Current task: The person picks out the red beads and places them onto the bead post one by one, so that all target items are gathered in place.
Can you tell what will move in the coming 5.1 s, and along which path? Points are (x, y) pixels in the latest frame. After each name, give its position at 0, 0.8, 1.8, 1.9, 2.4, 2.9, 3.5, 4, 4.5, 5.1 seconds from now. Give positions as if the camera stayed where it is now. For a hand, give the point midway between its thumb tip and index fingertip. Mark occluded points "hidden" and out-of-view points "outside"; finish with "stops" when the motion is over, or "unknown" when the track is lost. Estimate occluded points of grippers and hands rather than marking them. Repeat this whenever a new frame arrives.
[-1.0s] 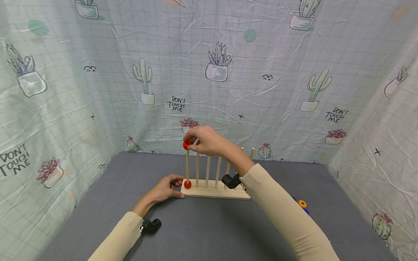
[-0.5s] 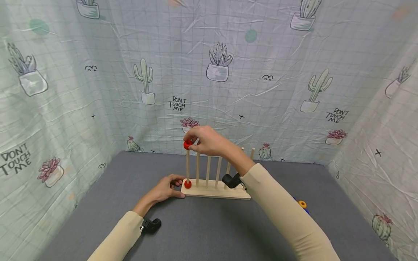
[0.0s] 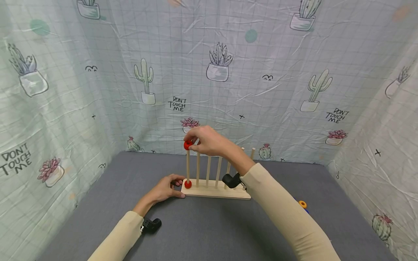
red ring bead: (188, 145) (188, 181) stops
right hand: (185, 145) (192, 147) (210, 176) (212, 178) (220, 185) (230, 189) (252, 190) (271, 192) (276, 196) (274, 198)

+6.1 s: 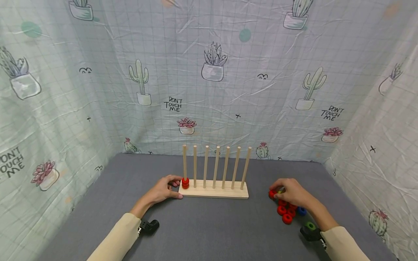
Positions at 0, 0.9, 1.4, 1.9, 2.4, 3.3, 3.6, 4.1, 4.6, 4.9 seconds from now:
red ring bead: (272, 194) (269, 192) (266, 190) (261, 186) (255, 186) (244, 186) (239, 186) (233, 185) (226, 184) (223, 181)
right hand: (271, 195) (268, 193) (264, 191) (259, 188) (254, 187) (241, 187) (237, 187) (230, 187) (223, 185) (219, 184)

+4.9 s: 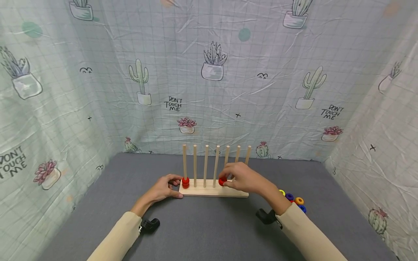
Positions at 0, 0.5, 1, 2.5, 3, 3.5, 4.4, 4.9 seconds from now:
red ring bead: (223, 181) (217, 179) (211, 176) (197, 164) (192, 158) (190, 153) (187, 145) (185, 142)
right hand: (219, 184) (214, 182) (208, 178) (195, 166) (189, 161) (187, 155) (183, 146) (181, 143)

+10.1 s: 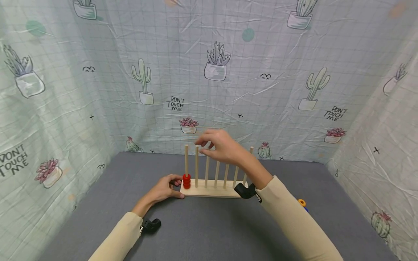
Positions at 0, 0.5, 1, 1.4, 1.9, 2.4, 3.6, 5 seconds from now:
right hand: (197, 149) (204, 160) (212, 176) (219, 184) (231, 192) (241, 194) (278, 197) (282, 204)

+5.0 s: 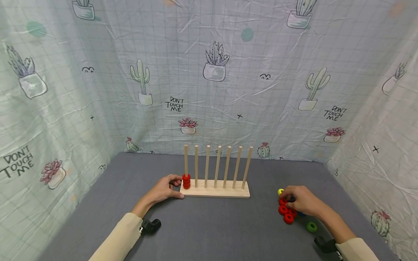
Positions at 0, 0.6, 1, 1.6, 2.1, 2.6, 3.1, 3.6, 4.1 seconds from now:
red ring bead: (283, 202) (282, 197) (276, 193) (268, 193) (261, 193) (256, 192) (248, 191) (240, 190) (232, 186)
right hand: (282, 205) (280, 199) (274, 196) (267, 195) (260, 194) (253, 194) (246, 192) (236, 191) (228, 188)

